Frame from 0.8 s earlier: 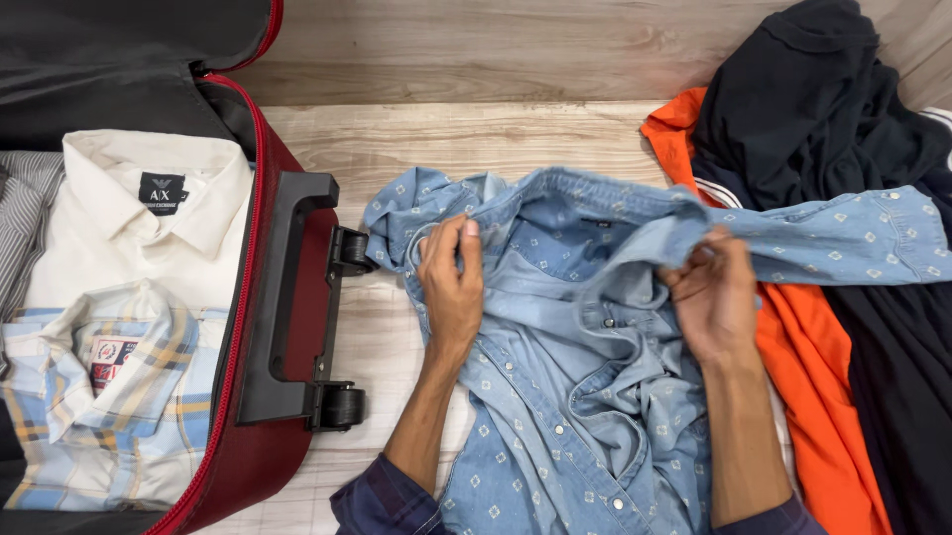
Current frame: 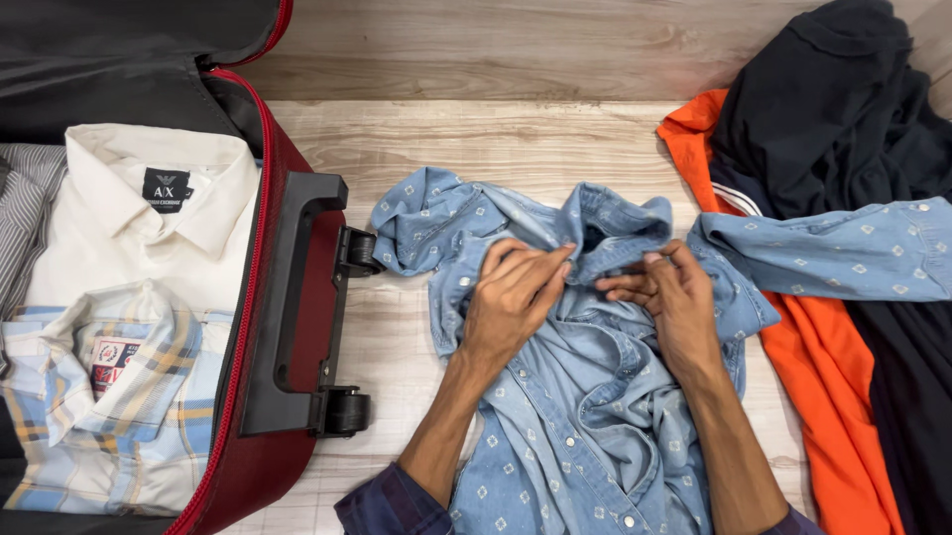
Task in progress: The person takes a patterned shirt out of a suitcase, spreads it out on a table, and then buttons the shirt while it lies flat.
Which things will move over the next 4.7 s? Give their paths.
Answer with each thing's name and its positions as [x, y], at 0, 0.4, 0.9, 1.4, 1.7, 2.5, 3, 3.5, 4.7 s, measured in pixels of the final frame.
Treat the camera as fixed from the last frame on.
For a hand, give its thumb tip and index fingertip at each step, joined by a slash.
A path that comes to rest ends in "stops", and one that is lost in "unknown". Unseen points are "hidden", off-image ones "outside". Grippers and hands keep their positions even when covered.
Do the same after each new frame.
light blue patterned denim shirt: [580, 364] [581, 364] [588, 358] [591, 362] [589, 357] [591, 359] [590, 358] [599, 372] [584, 443]
left hand: [565, 269]/[568, 246] [569, 275]/[572, 257] [516, 246]/[513, 230] [410, 233]/[424, 224] [439, 221]/[439, 207] [575, 272]/[571, 257] [587, 278]/[571, 250] [594, 337]/[626, 331] [490, 152]/[499, 98]
right hand: [655, 251]/[641, 258] [597, 267]/[602, 282] [692, 241]/[687, 241] [811, 266]/[784, 260] [764, 234]/[741, 226] [605, 272]/[612, 248] [616, 290]/[592, 266] [661, 255]/[672, 221] [659, 265]/[743, 123]

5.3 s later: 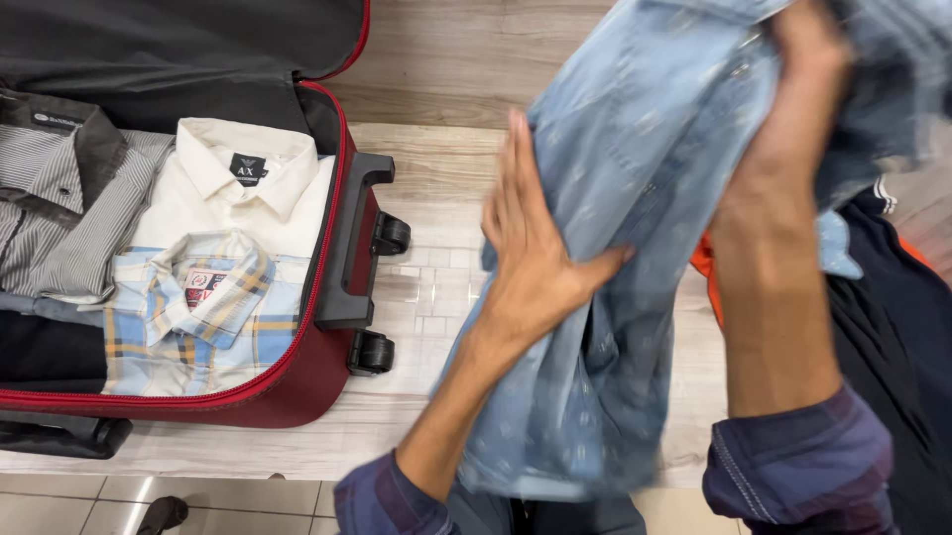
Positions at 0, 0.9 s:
light blue patterned denim shirt: [640, 223] [773, 208]
left hand: [616, 256]/[520, 132] [687, 330]/[655, 244]
right hand: [781, 7]/outside [904, 50]/[892, 5]

